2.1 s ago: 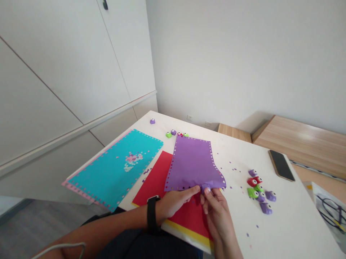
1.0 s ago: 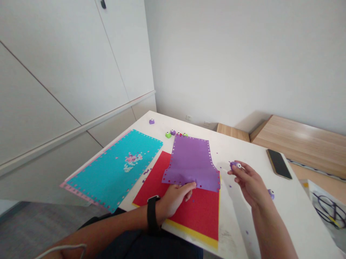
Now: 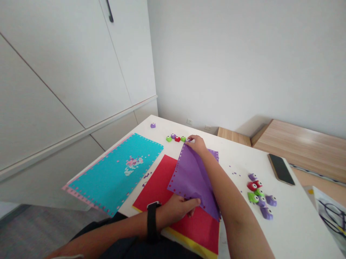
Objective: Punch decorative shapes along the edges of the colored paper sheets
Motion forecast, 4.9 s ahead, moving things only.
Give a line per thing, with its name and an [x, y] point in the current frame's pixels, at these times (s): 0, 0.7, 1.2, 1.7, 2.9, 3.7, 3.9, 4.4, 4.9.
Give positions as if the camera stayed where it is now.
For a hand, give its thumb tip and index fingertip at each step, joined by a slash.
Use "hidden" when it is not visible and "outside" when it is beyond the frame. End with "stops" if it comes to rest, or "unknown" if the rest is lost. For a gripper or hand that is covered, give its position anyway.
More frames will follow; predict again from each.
purple craft punch: [189, 140] [175, 145] stops
green craft punch: [252, 197] [252, 197] [252, 197] [252, 197] [203, 199] stops
left hand: [202, 199]/[192, 214] [199, 194]/[198, 210] [198, 190]/[197, 197] [198, 189]/[198, 196] [198, 189]/[187, 202] [199, 191]/[199, 202] [200, 192]/[204, 200] [199, 193]/[189, 210] [200, 194]/[189, 211]
right hand: [186, 141]/[188, 139] [217, 157]/[214, 153] [261, 204]/[250, 192] [258, 200]/[252, 191] [199, 202]/[206, 202] [201, 203]/[208, 198] [205, 203]/[207, 198] [207, 203]/[206, 198] [207, 201]/[206, 204]

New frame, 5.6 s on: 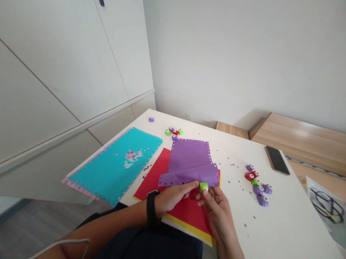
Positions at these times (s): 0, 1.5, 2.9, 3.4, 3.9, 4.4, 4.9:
green craft punch: [204, 187] [174, 135] stops
red craft punch: [249, 176] [249, 176] [205, 189] [206, 187] [205, 188] [206, 186] [207, 184]
right hand: [205, 191]/[202, 187] [197, 136]/[196, 131] [198, 190]/[203, 187] [199, 189]/[205, 187] [200, 189]/[205, 187] [199, 187]/[204, 185] [207, 185]/[205, 181]

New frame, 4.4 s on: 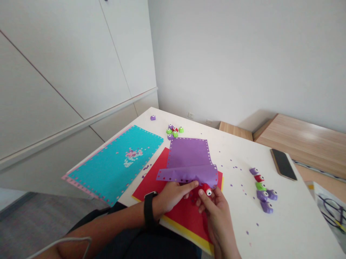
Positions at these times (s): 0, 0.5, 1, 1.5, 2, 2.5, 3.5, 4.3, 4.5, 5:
purple paper sheet: [189, 160] [189, 161] [188, 162] [188, 162] [188, 162] [188, 162] [187, 161] [184, 166] [187, 165] [188, 165]
red craft punch: [207, 190] [208, 188] [207, 188] [207, 188] [205, 188] [205, 188] [234, 170] [181, 133] stops
left hand: [198, 182]/[187, 196] [199, 183]/[187, 196] [198, 183]/[188, 195] [200, 185]/[190, 198] [199, 184]/[193, 198] [199, 184]/[189, 200] [196, 179]/[187, 196] [197, 178]/[194, 196] [197, 178]/[196, 196] [200, 180]/[195, 204]
right hand: [200, 191]/[205, 189] [208, 190]/[207, 185] [209, 193]/[208, 188] [206, 192]/[205, 196] [205, 193]/[206, 195] [205, 191]/[205, 194] [236, 171]/[237, 167] [181, 130]/[183, 129] [206, 125]/[208, 124] [274, 202]/[272, 198]

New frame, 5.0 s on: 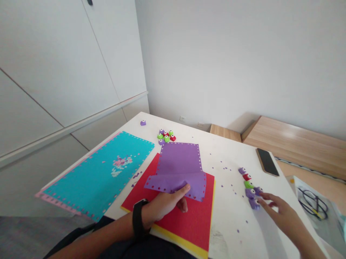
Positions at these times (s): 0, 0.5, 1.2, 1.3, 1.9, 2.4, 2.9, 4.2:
purple craft punch: [255, 204] [254, 207] [206, 208] [204, 208] [198, 204] [197, 202] [197, 200] [238, 199]
left hand: [191, 184]/[187, 209] [194, 187]/[189, 211] [192, 190]/[192, 204] [191, 189]/[191, 203] [194, 192]/[191, 200] [193, 193]/[188, 206] [193, 194]/[183, 208] [189, 186]/[181, 201]
right hand: [260, 198]/[259, 195] [251, 207]/[255, 203] [210, 209]/[210, 203] [207, 210]/[207, 202] [198, 208]/[203, 201] [197, 208]/[202, 198] [197, 205]/[198, 197] [235, 200]/[237, 193]

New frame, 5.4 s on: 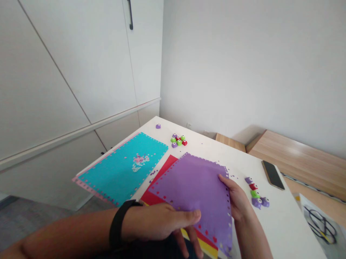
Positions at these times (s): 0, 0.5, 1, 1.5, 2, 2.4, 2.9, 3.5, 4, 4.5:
purple paper sheet: [197, 191] [219, 187] [230, 150] [189, 151] [205, 151] [169, 164] [166, 176] [166, 178] [146, 183] [149, 178]
teal and pink paper sheets: [126, 168] [126, 168] [126, 168] [126, 168] [120, 163] [114, 161] [114, 153] [134, 166] [148, 179] [150, 174]
left hand: [202, 213]/outside [161, 209]/[169, 203] [177, 165]/[181, 154] [123, 149]/[125, 142] [110, 153]/[112, 153] [102, 148]/[104, 150] [100, 143]/[106, 148] [119, 150]/[128, 153] [130, 168]/[142, 166] [132, 159]/[143, 154]
right hand: [218, 175]/[211, 177] [233, 169]/[231, 169] [248, 157]/[242, 150] [201, 139]/[200, 138] [218, 144]/[219, 143] [187, 157]/[188, 156] [181, 170]/[182, 171] [171, 168]/[171, 168] [170, 168]/[170, 168] [172, 166]/[173, 165]

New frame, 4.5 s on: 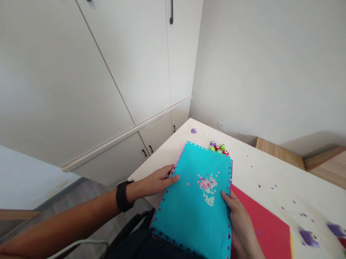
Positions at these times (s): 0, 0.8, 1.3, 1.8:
purple paper sheet: [197, 201] [171, 177] [159, 166] [177, 174]
teal and pink paper sheets: [197, 196] [162, 167] [161, 163] [177, 171]
left hand: [180, 178]/[188, 169] [159, 154]/[165, 150] [161, 153]/[164, 146] [189, 177]/[191, 156]
right hand: [222, 191]/[217, 183] [235, 191]/[228, 185] unknown

